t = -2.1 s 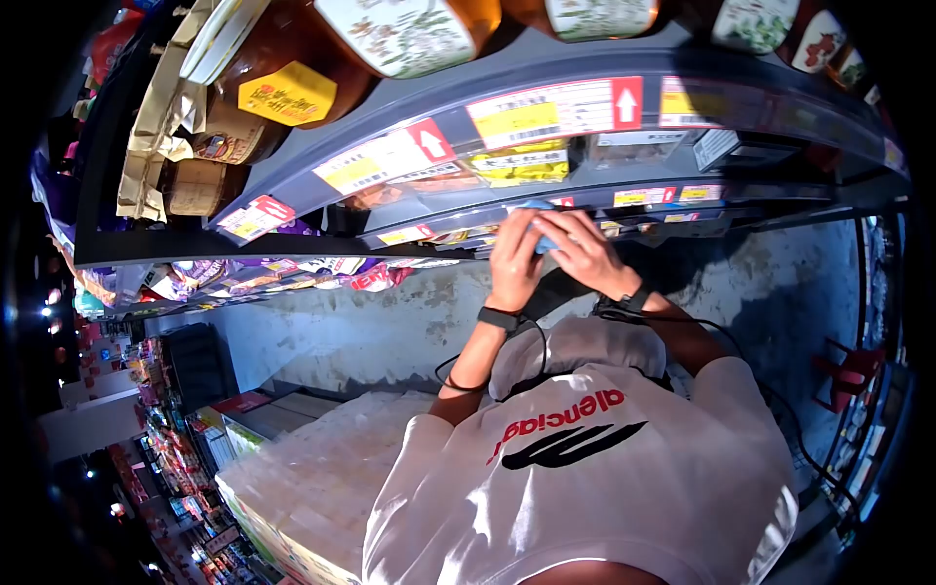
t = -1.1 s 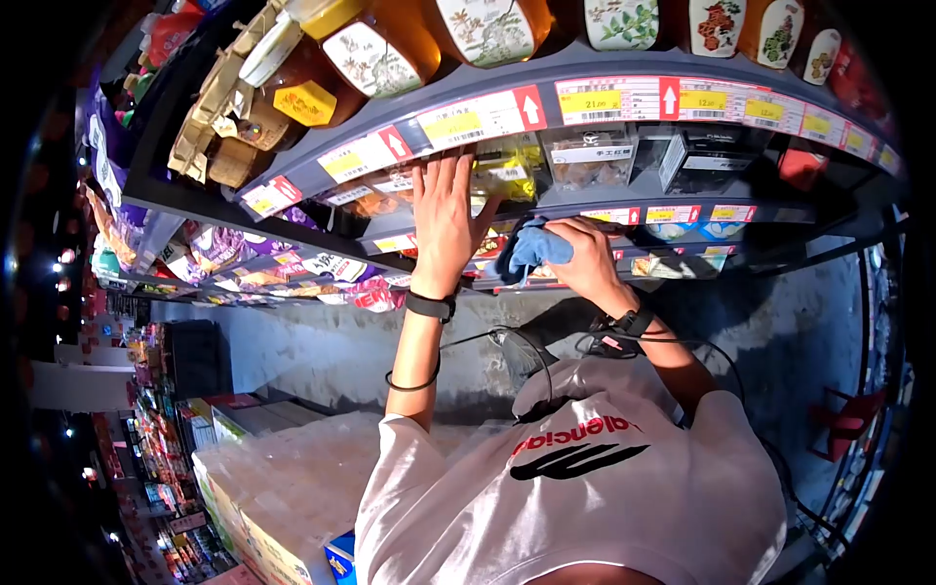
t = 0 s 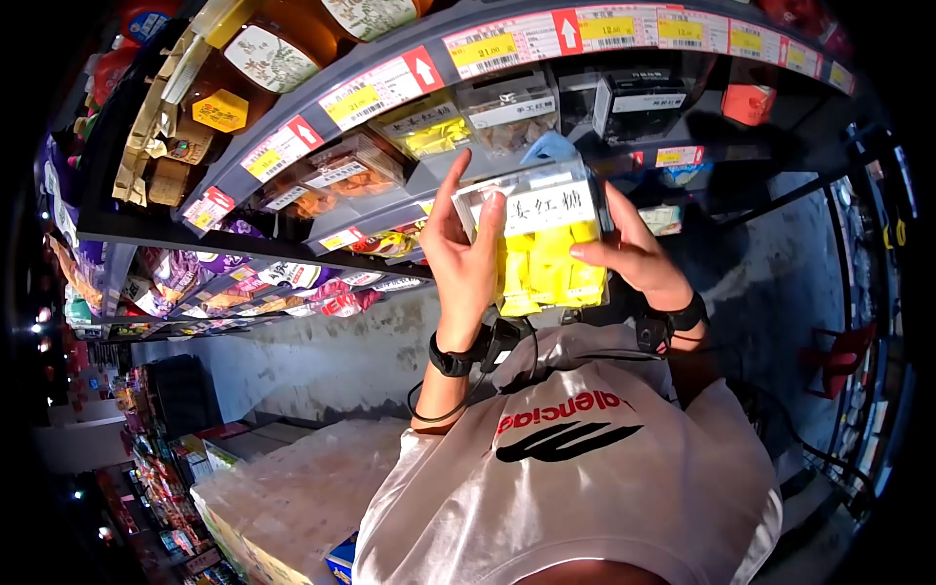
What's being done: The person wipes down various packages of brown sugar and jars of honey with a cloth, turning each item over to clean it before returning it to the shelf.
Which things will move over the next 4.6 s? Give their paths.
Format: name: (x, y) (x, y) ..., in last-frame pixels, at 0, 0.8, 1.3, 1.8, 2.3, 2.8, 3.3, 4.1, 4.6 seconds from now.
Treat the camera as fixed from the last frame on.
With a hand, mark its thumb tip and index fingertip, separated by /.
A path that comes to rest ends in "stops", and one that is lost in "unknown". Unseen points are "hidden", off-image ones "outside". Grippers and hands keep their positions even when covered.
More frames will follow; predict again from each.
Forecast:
blue cleaning cloth: (550, 149) (572, 175) (551, 151) (577, 154) (589, 140) (582, 311) (578, 313) (619, 143) (636, 124)
clear box of yellow ginger sugar packets: (538, 241) (533, 240) (544, 238) (524, 225) (534, 230) (499, 194) (561, 216) (533, 195) (528, 219)
left hand: (497, 195)/(458, 152) (523, 191)/(488, 151) (503, 195)/(491, 162) (457, 182)/(468, 152) (466, 189)/(470, 152) (402, 175)/(437, 140) (481, 159)/(506, 152) (600, 278)/(499, 160) (446, 234)/(484, 195)
right hand: (573, 248)/(566, 173) (590, 241)/(573, 219) (577, 209)/(546, 156) (587, 215)/(573, 171) (596, 197)/(587, 163) (611, 234)/(571, 225) (649, 216)/(589, 190) (629, 249)/(574, 143) (621, 185)/(603, 129)

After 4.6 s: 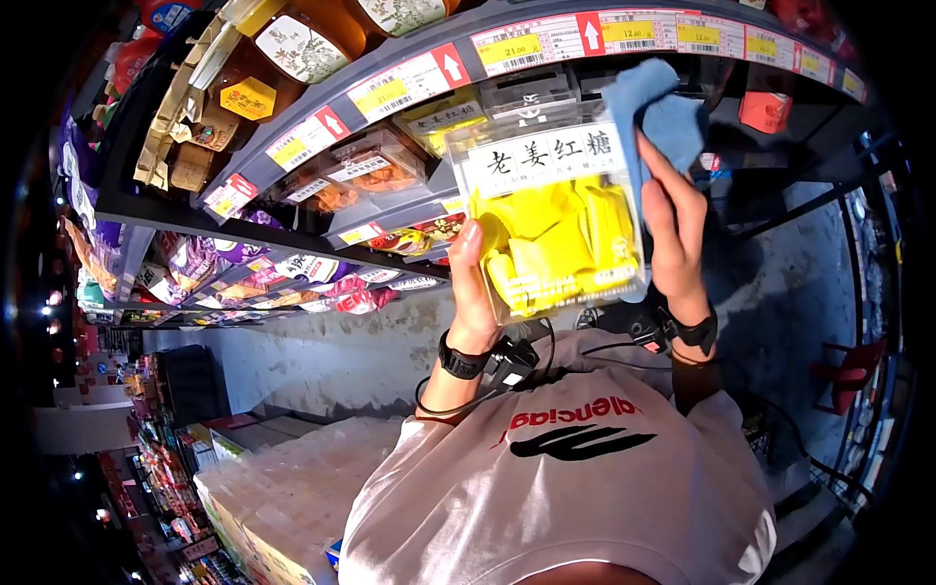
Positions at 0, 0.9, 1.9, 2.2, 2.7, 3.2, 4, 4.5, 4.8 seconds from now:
blue cleaning cloth: (655, 124) (630, 278) (639, 295) (621, 189) (582, 203) (548, 191) (602, 264) (612, 257) (646, 246)
clear box of yellow ginger sugar packets: (548, 216) (592, 215) (592, 198) (603, 274) (577, 285) (561, 256) (448, 149) (436, 150) (436, 150)
clear box of brown sugar cubes: (529, 105) (529, 105) (529, 105) (529, 105) (529, 105) (529, 105) (529, 105) (529, 105) (573, 105)
left hand: (469, 225)/(507, 190) (615, 255)/(580, 173) (571, 322)/(485, 139) (601, 317)/(560, 214) (571, 316)/(531, 233) (563, 273)/(517, 206) (426, 154)/(385, 133) (548, 138)/(552, 76) (548, 133)/(549, 96)
right hand: (641, 182)/(624, 128) (634, 173)/(601, 170) (644, 201)/(643, 170) (700, 316)/(627, 230) (686, 277)/(600, 247) (622, 216)/(572, 222) (602, 227)/(580, 258) (647, 199)/(631, 219) (689, 206)/(670, 209)

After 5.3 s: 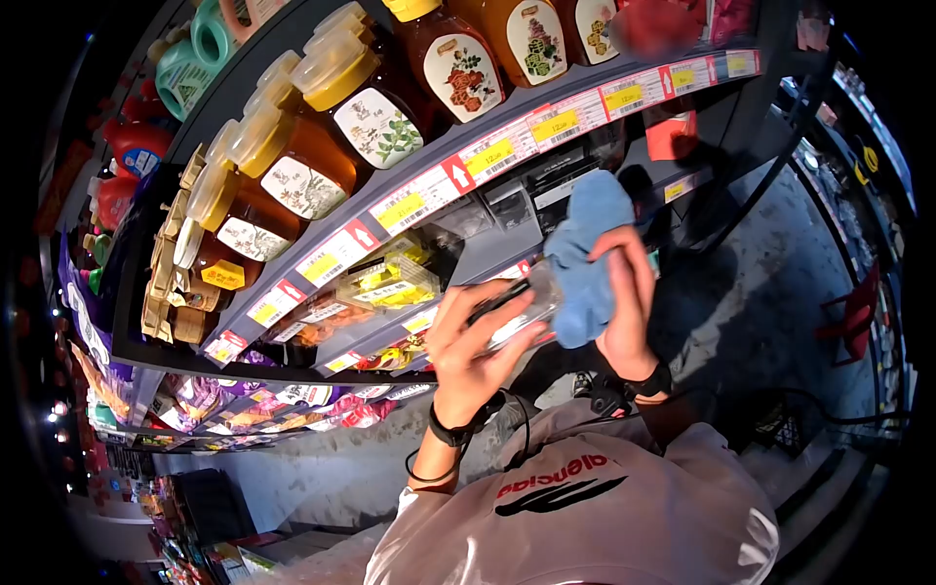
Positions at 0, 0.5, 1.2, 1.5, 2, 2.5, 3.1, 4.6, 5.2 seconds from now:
blue cleaning cloth: (588, 256) (576, 334) (526, 360) (407, 331) (380, 328) (298, 397) (341, 418) (422, 462) (427, 464)
clear box of brown sugar cubes: (515, 307) (503, 319) (453, 306) (377, 362) (349, 411) (314, 449) (318, 437) (335, 393) (345, 392)
left hand: (541, 326)/(521, 295) (514, 328)/(490, 306) (447, 343)/(383, 297) (403, 396)/(343, 336) (339, 457)/(271, 410) (343, 471)/(271, 419) (336, 468)/(274, 394) (297, 407)/(270, 365) (305, 411)/(283, 386)
right hand: (610, 248)/(593, 252) (562, 371)/(547, 287) (517, 328)/(530, 282) (401, 385)/(413, 311) (404, 405)/(411, 353) (347, 481)/(316, 410) (343, 461)/(341, 373) (380, 375)/(373, 355) (383, 373)/(377, 348)

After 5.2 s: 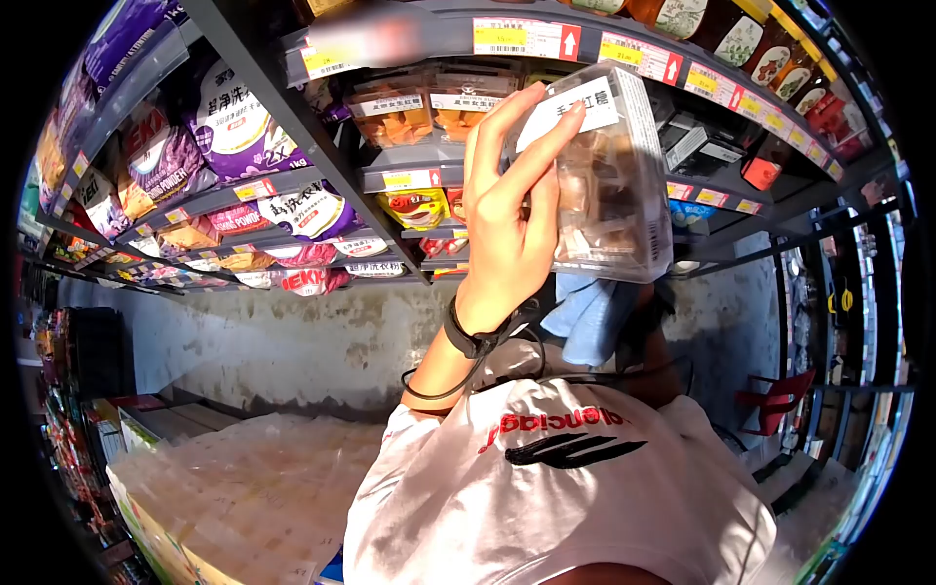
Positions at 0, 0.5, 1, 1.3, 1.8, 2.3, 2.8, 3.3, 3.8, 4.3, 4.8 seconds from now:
blue cleaning cloth: (591, 314) (600, 329) (599, 331) (589, 316) (613, 266) (598, 290) (633, 236) (644, 196) (620, 158) (682, 156) (643, 195)
clear box of brown sugar cubes: (597, 175) (622, 193) (617, 198) (589, 196) (546, 200) (530, 184) (550, 206) (567, 230) (608, 223) (636, 242) (559, 175)
left hand: (539, 167)/(573, 112) (578, 198)/(620, 149) (577, 199)/(614, 148) (620, 249)/(559, 102) (518, 152)/(497, 96) (483, 135)/(460, 96) (514, 149)/(505, 116) (559, 190)/(546, 126) (602, 241)/(579, 132) (627, 286)/(630, 177) (558, 209)/(580, 174)
right hand: (620, 184)/(594, 160) (615, 166)/(588, 141) (610, 163)/(585, 136) (607, 189)/(587, 155) (620, 190)/(619, 156) (601, 226)/(588, 189) (633, 144)/(600, 137) (630, 160)/(609, 160) (594, 225)/(597, 185) (673, 197)/(668, 191) (607, 217)/(626, 137)

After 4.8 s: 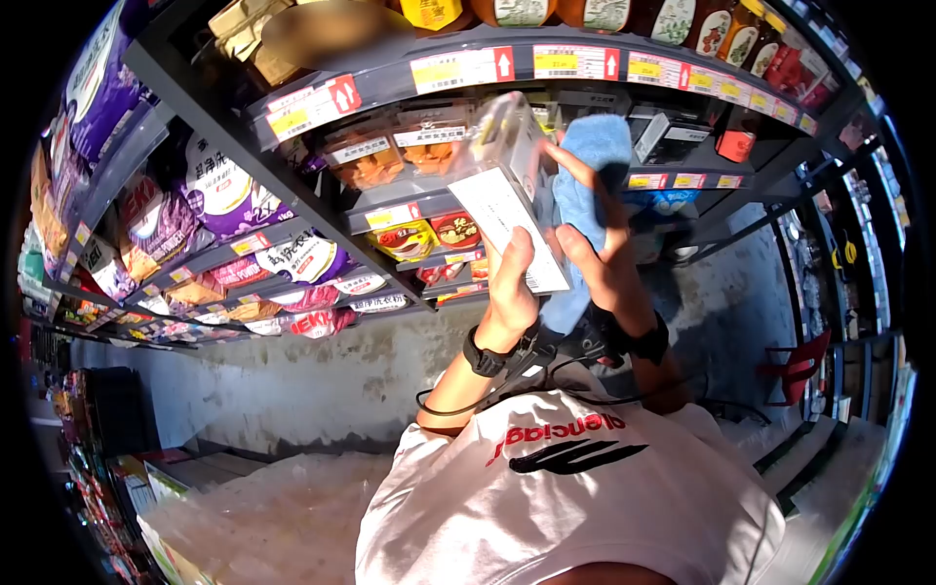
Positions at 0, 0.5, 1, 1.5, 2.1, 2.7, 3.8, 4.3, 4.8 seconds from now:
blue cleaning cloth: (588, 197) (603, 188) (597, 171) (605, 149) (643, 169) (628, 162) (592, 157) (585, 155) (600, 156)
clear box of brown sugar cubes: (509, 195) (518, 207) (492, 203) (537, 189) (568, 192) (555, 197) (577, 212) (575, 202) (568, 204)
left hand: (510, 227)/(533, 188) (543, 274)/(524, 227) (496, 225)/(454, 182) (558, 221)/(457, 177) (577, 229)/(489, 179) (552, 230)/(490, 181) (574, 251)/(501, 177) (575, 238)/(502, 167) (553, 234)/(507, 173)
right hand: (558, 226)/(561, 146) (585, 193)/(581, 166) (641, 206)/(645, 116) (641, 155)/(639, 100) (672, 190)/(658, 131) (662, 166)/(643, 116) (607, 195)/(612, 150) (610, 197)/(611, 153) (615, 186)/(598, 146)

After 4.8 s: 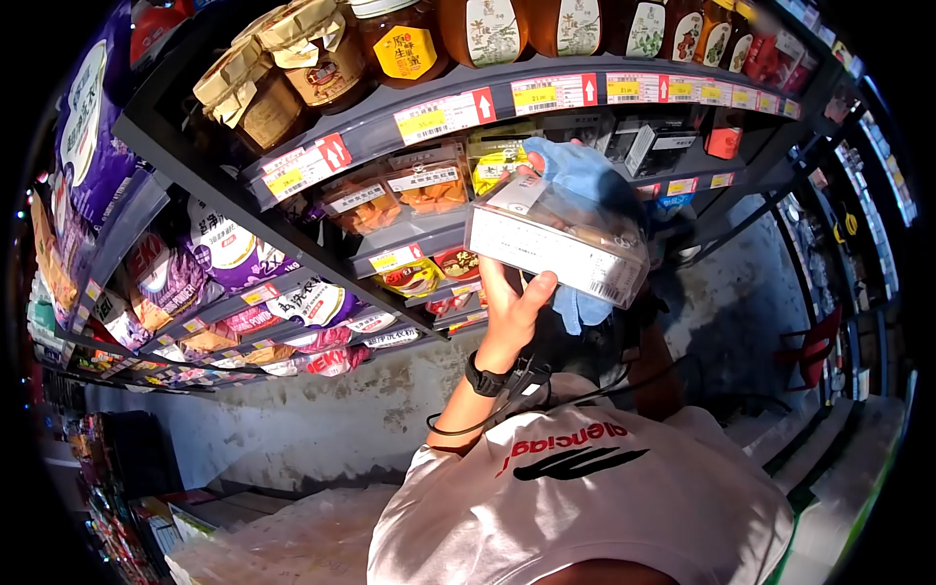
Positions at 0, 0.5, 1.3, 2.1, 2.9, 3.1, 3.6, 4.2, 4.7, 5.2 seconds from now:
blue cleaning cloth: (588, 183) (584, 201) (626, 219) (672, 204) (713, 193) (746, 175) (772, 146) (783, 126) (782, 141) (773, 118)
clear box of brown sugar cubes: (559, 241) (552, 263) (609, 245) (641, 134) (666, 125) stops
clear box of black sugar packets: (664, 148) (664, 148) (664, 148) (664, 148) (664, 148) (664, 148) (670, 152) (752, 147) (754, 144) (757, 158)
left hand: (548, 272)/(499, 212) (472, 273)/(490, 241) (618, 280)/(609, 234) (613, 165)/(588, 131) (614, 140)/(610, 112) (668, 147)/(670, 115) (670, 167)/(660, 140) (738, 136)/(710, 125) (758, 117)/(733, 109) (770, 129)/(745, 117)
right hand: (605, 212)/(586, 172) (609, 228)/(587, 206) (621, 242)/(625, 201) (665, 194)/(658, 168) (713, 190)/(698, 165) (761, 175)/(732, 165) (802, 142)/(763, 125) (792, 140)/(769, 96) (788, 140)/(771, 109) (777, 122)/(764, 100)

